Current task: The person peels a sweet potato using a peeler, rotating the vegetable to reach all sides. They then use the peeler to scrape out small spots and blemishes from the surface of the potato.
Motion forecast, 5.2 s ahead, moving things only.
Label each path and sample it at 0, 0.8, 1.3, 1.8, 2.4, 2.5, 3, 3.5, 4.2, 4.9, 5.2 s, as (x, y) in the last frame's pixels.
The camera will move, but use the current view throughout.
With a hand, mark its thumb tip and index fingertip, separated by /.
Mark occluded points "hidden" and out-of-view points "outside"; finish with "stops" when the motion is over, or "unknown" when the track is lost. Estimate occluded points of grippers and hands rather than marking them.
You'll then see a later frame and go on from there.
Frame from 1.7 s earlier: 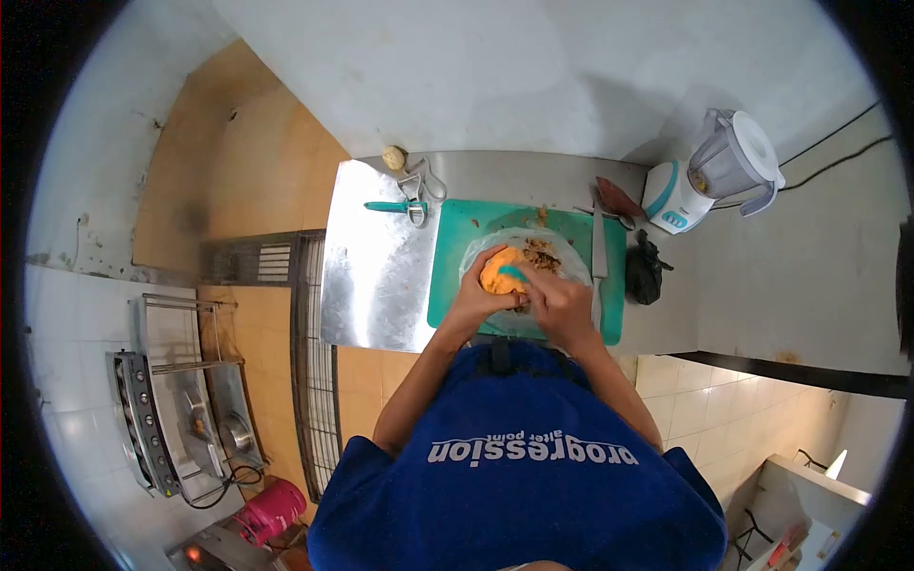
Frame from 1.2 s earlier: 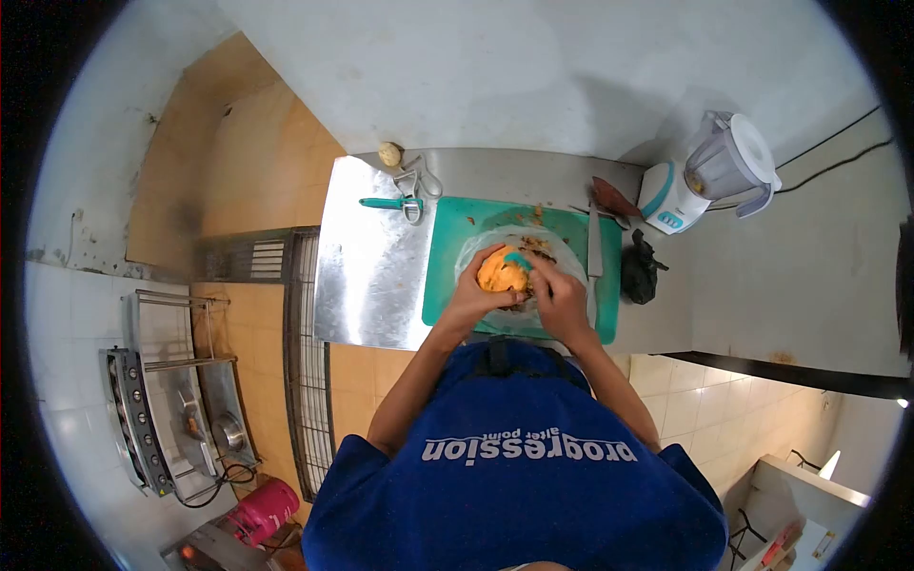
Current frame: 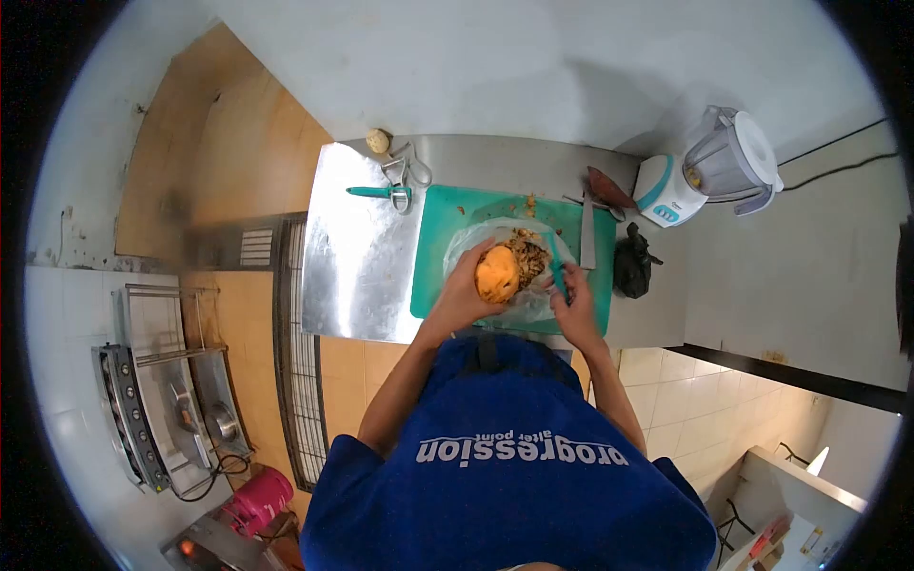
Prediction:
peeled orange sweet potato: (497, 273) (505, 286) (507, 290) (504, 291) (503, 288) (502, 289) (505, 279) (513, 276) (495, 271) (483, 270) (483, 269)
teal plastic peeler: (556, 266) (551, 260) (570, 273) (544, 275) (531, 276) (579, 255) (546, 272) (604, 247) (533, 258) (503, 271) (494, 280)
left hand: (502, 302)/(494, 243) (504, 308)/(493, 258) (510, 312)/(492, 265) (510, 314)/(492, 265) (510, 312)/(491, 260) (508, 315)/(489, 264) (509, 307)/(498, 254) (518, 312)/(511, 233) (494, 278)/(502, 241) (497, 275)/(485, 235) (504, 281)/(484, 240)
right hand: (550, 278)/(556, 254) (562, 285)/(562, 262) (562, 294)/(562, 275) (556, 298)/(557, 289) (556, 297)/(561, 285) (570, 292)/(572, 280) (564, 291)/(570, 278) (589, 276)/(576, 268) (537, 283)/(533, 269) (510, 289)/(517, 276) (501, 293)/(511, 277)

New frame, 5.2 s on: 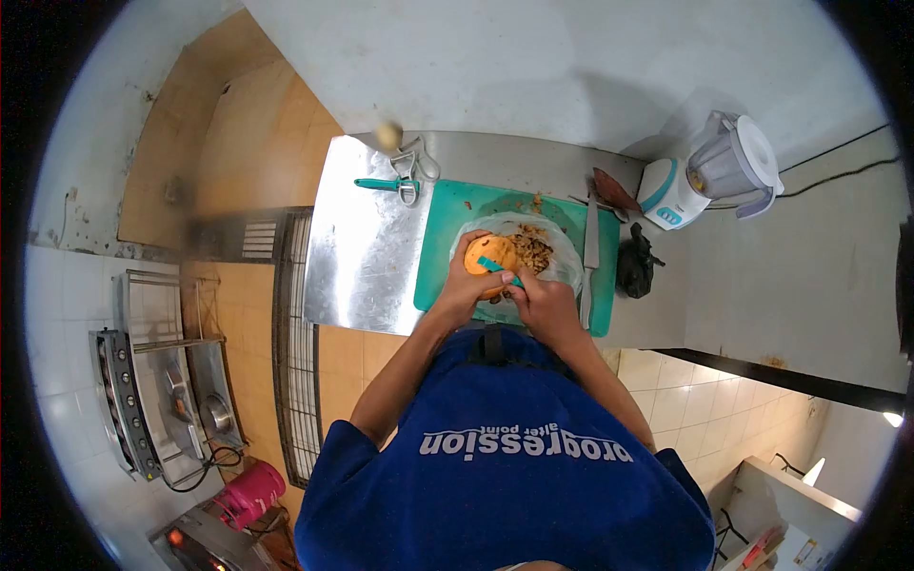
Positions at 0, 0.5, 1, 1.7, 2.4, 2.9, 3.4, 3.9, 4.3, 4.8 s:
peeled orange sweet potato: (490, 260) (473, 251) (486, 259) (498, 265) (503, 272) (498, 268) (501, 265) (494, 264) (496, 264) (500, 270)
teal plastic peeler: (500, 271) (496, 251) (514, 243) (530, 260) (527, 253) (521, 256) (531, 254) (508, 268) (508, 271) (523, 256)
left hand: (511, 272)/(492, 231) (500, 252)/(476, 226) (508, 267)/(484, 231) (518, 289)/(499, 244) (520, 292)/(508, 242) (518, 289)/(500, 243) (519, 291)/(505, 242) (511, 287)/(498, 237) stops
right hand: (507, 284)/(517, 270) (497, 267)/(503, 271) (519, 259)/(525, 253) (530, 276)/(532, 279) (529, 268)/(532, 270) (521, 273)/(527, 268) (528, 271)/(530, 274) (514, 277)/(516, 278) (518, 280)/(521, 274) (526, 274)/(530, 270)

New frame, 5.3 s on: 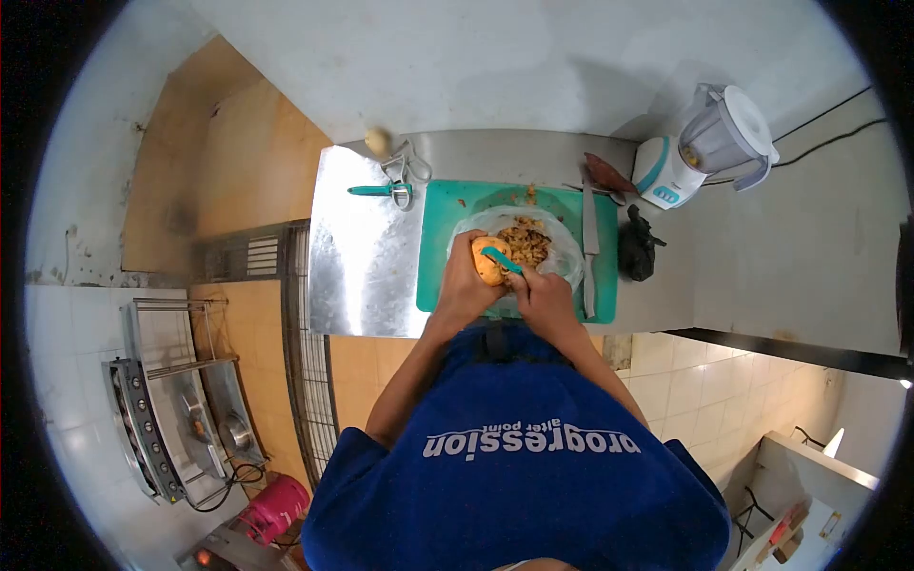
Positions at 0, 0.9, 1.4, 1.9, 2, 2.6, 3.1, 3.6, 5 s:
teal plastic peeler: (503, 261) (518, 245) (546, 249) (551, 258) (551, 257) (569, 236) (552, 233) (509, 280) (535, 252)
right hand: (510, 273)/(516, 268) (521, 263)/(528, 269) (546, 257)/(549, 250) (557, 274)/(559, 257) (557, 274)/(560, 257) (566, 256)/(569, 230) (559, 264)/(557, 226) (551, 284)/(539, 251) (549, 276)/(552, 260)

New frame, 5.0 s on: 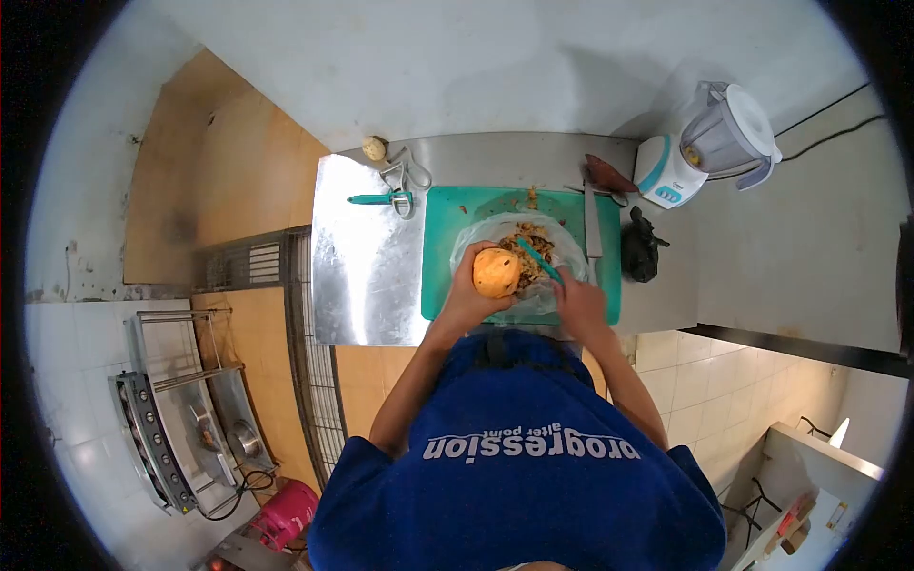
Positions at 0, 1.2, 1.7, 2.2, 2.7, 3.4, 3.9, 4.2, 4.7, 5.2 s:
peeled orange sweet potato: (496, 273) (521, 271) (524, 276) (512, 271) (521, 259) (530, 233) (518, 242) (522, 238) (517, 241) (509, 244)
teal plastic peeler: (538, 258) (638, 223) (595, 247) (540, 268) (553, 242) (550, 252) (540, 254) (544, 268) (544, 263) (548, 258)
left hand: (516, 298)/(499, 243) (534, 277)/(515, 248) (536, 289)/(512, 245) (526, 275)/(508, 238) (531, 267)/(515, 216) (563, 260)/(528, 198) (551, 264)/(520, 205) (551, 274)/(521, 208) (543, 274)/(519, 209) (533, 273)/(509, 202)
right hand: (553, 283)/(556, 266) (625, 250)/(631, 228) (605, 269)/(606, 250) (553, 291)/(552, 275) (564, 265)/(563, 242) (568, 258)/(566, 208) (555, 264)/(549, 215) (555, 274)/(543, 219) (551, 271)/(539, 208) (560, 269)/(543, 208)

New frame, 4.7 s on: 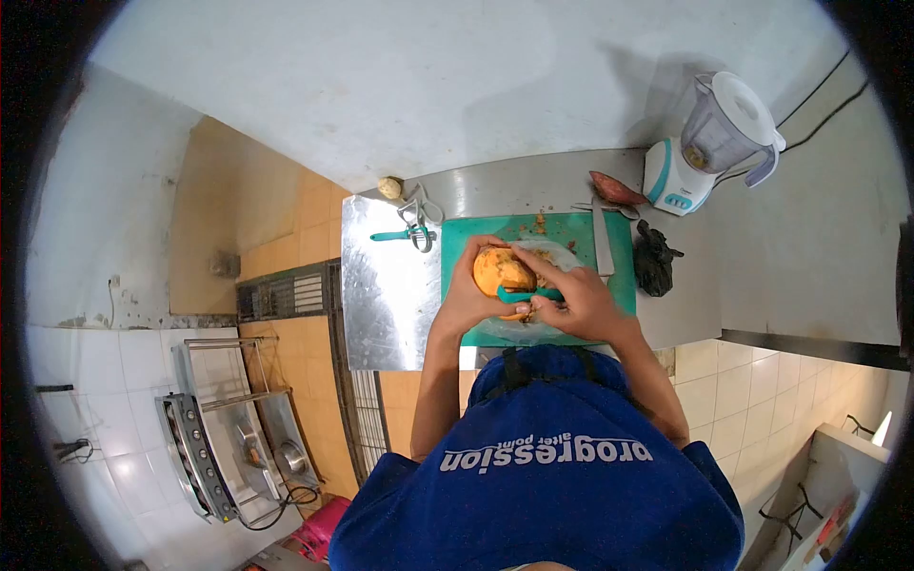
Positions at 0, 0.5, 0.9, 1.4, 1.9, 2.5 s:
teal plastic peeler: (527, 294) (532, 288) (533, 281) (534, 284) (536, 277) (566, 275)
right hand: (534, 300)/(518, 241) (545, 297)/(524, 240) (542, 288)/(525, 244) (544, 290)/(526, 250) (544, 283)/(524, 246) (573, 269)/(538, 242)

